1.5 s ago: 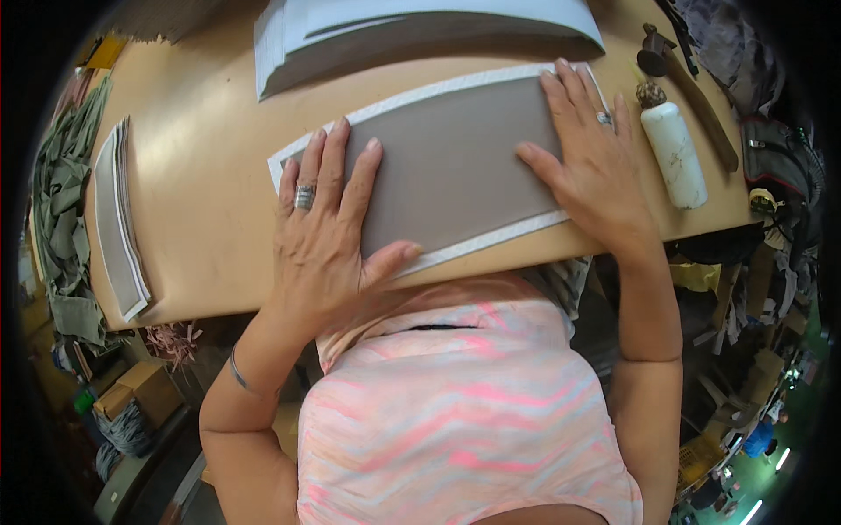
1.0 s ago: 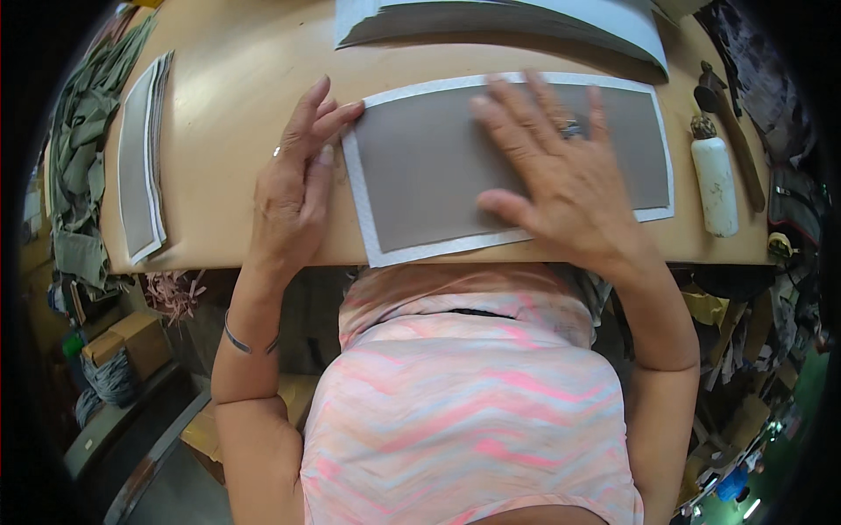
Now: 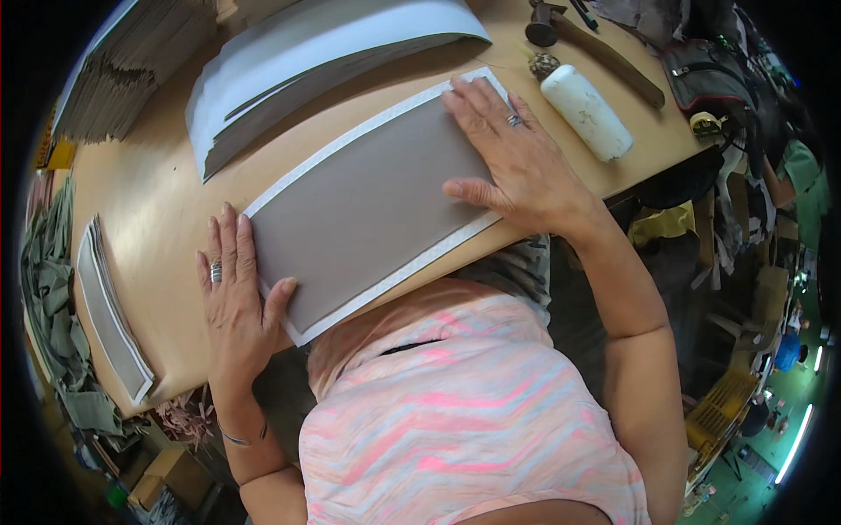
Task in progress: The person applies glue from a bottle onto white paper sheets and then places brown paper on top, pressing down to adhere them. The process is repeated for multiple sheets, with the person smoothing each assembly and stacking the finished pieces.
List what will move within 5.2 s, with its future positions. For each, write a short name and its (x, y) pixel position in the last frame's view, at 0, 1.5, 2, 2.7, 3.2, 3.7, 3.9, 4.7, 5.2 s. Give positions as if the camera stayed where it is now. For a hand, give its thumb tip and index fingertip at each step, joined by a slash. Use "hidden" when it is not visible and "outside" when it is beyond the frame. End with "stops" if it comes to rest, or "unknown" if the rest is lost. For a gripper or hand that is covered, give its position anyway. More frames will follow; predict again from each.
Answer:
brown sheet on white backing paper: (374, 203) (304, 207) (309, 207) (317, 211) (318, 211) (318, 210) (318, 211) (352, 201) (387, 184)
white glue bottle: (585, 110) (598, 110) (565, 108) (519, 98) (525, 103) (543, 155) (552, 195) (604, 120) (630, 126)
left hand: (293, 277)/(243, 214) (414, 156)/(381, 151) (403, 156)/(381, 150) (399, 158)/(382, 151) (397, 159)/(382, 149) (396, 157)/(379, 148) (396, 155)/(383, 145) (476, 185)/(462, 118) (520, 122)/(492, 66)
right hand: (443, 191)/(453, 89) (602, 132)/(616, 100) (593, 125)/(597, 67) (543, 111)/(550, 58) (537, 113)/(551, 57) (574, 176)/(572, 102) (580, 211)/(570, 135) (646, 128)/(612, 115) (665, 140)/(629, 120)

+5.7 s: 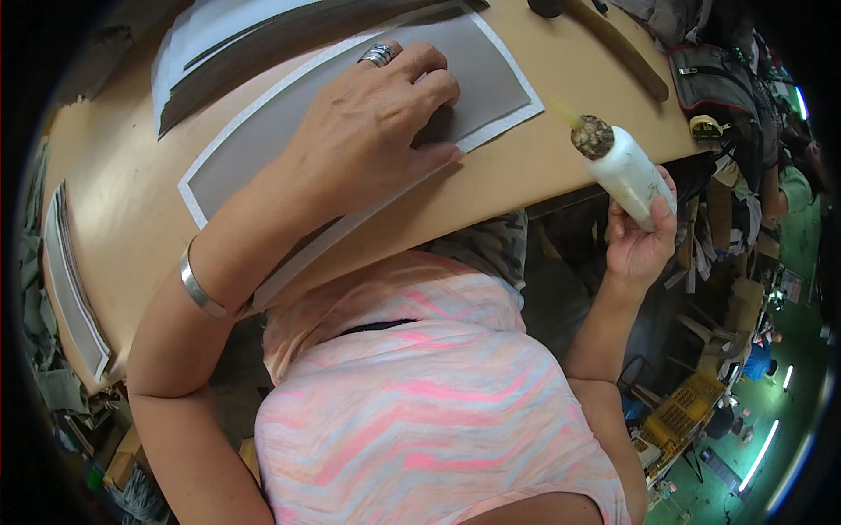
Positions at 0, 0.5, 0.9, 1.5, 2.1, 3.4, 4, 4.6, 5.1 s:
brown sheet on white backing paper: (360, 138) (355, 139) (353, 142) (349, 137) (342, 147) (345, 145) (359, 131) (364, 132) (382, 127)
white glue bottle: (628, 173) (619, 179) (598, 190) (590, 201) (521, 245) (554, 198) (641, 127) (630, 111) (621, 109)
left hand: (448, 139)/(443, 98) (437, 117)/(432, 98) (445, 126)/(433, 109) (435, 119)/(437, 101) (437, 123)/(432, 106) (434, 113)/(444, 81) (484, 215)/(513, 114) (428, 273)/(433, 137) (473, 134)/(510, 88)
right hand: (664, 196)/(650, 169) (628, 195)/(662, 174) (605, 207)/(646, 181) (591, 228)/(638, 190) (518, 280)/(586, 229) (607, 205)/(562, 166) (672, 161)/(628, 111) (661, 139)/(624, 102) (655, 136)/(611, 92)

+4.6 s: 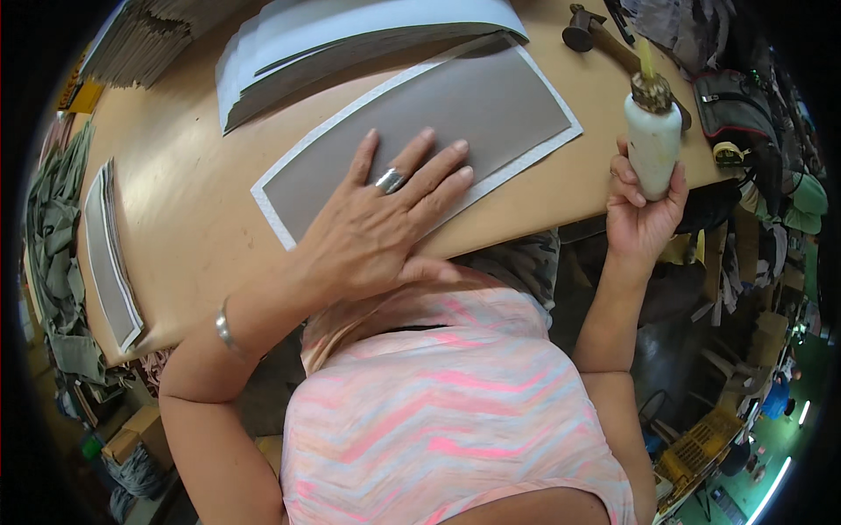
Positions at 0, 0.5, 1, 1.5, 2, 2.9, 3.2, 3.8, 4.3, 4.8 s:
brown sheet on white backing paper: (420, 151) (434, 148) (463, 151) (343, 154) (339, 157) (346, 162) stops
white glue bottle: (653, 140) (645, 139) (663, 142) (631, 160) (613, 162) (587, 179) (592, 164) (568, 235) (582, 199) (636, 177)
left hand: (469, 279)/(479, 160) (514, 160)/(547, 119) (574, 61)/(565, 33) (223, 92)/(217, 50) (452, 167)/(425, 156) (445, 166)/(420, 160) (444, 167)/(417, 160) (452, 168)/(425, 161) (445, 162)/(422, 153) (440, 208)/(454, 134)
right hand: (681, 166)/(648, 132) (676, 164)/(637, 123) (684, 172)/(641, 128) (669, 176)/(648, 144) (632, 176)/(652, 133) (604, 190)/(625, 143) (610, 181)/(631, 136) (582, 268)/(610, 198) (605, 217)/(618, 166) (673, 190)/(642, 168)

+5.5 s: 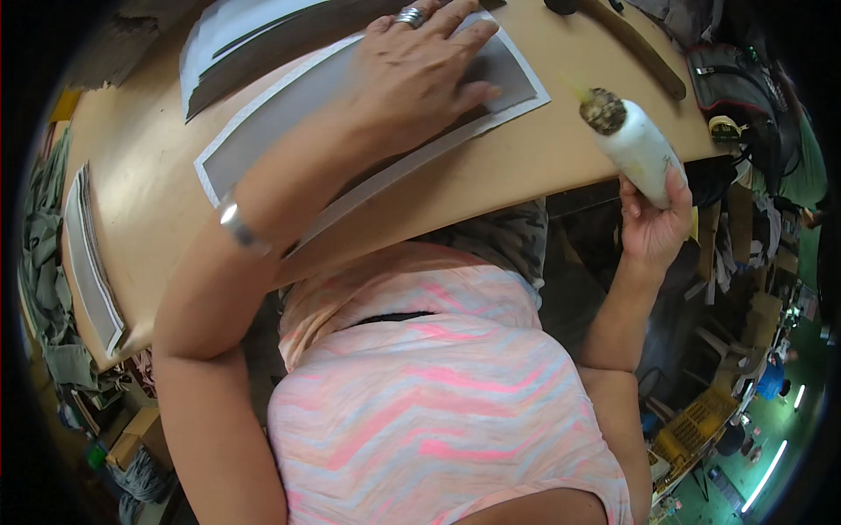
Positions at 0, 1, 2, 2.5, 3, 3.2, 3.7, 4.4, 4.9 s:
brown sheet on white backing paper: (371, 115) (363, 123) (358, 122) (356, 121) (356, 123) (352, 126) (348, 130) (346, 128) (359, 122)
white glue bottle: (639, 150) (628, 164) (626, 167) (608, 177) (530, 209) (531, 213) (431, 253) (385, 269) (622, 168)
left hand: (469, 75)/(461, 35) (438, 105)/(423, 97) (435, 103)/(420, 103) (433, 103)/(421, 102) (434, 101)/(424, 96) (433, 100)/(423, 96) (437, 94)/(427, 86) (438, 94)/(425, 88) (444, 95)/(443, 79)
right hand: (675, 168)/(656, 142) (638, 178)/(670, 157) (633, 181)/(669, 164) (613, 197)/(653, 167) (540, 241)/(602, 188) (536, 245)/(600, 190) (458, 286)/(493, 220) (423, 299)/(436, 240) (647, 191)/(658, 163)

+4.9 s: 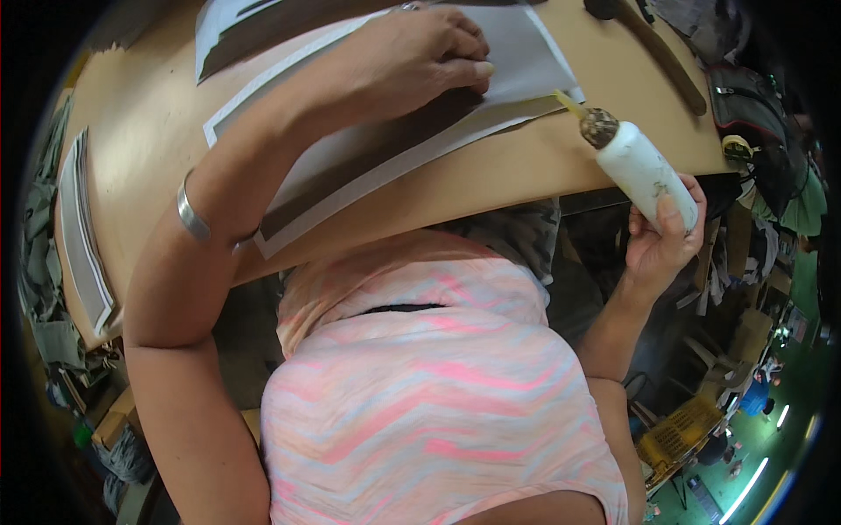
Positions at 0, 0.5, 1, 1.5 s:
brown sheet on white backing paper: (388, 98) (407, 87) (401, 117) (392, 121)
white glue bottle: (644, 175) (675, 136) (650, 87) (650, 87)
left hand: (482, 81)/(478, 66) (480, 197)/(498, 100) (427, 151)/(428, 72) (341, 201)/(306, 87)
right hand: (666, 199)/(677, 174) (702, 167)/(688, 140) (508, 99)/(524, 33) (364, 151)/(387, 46)

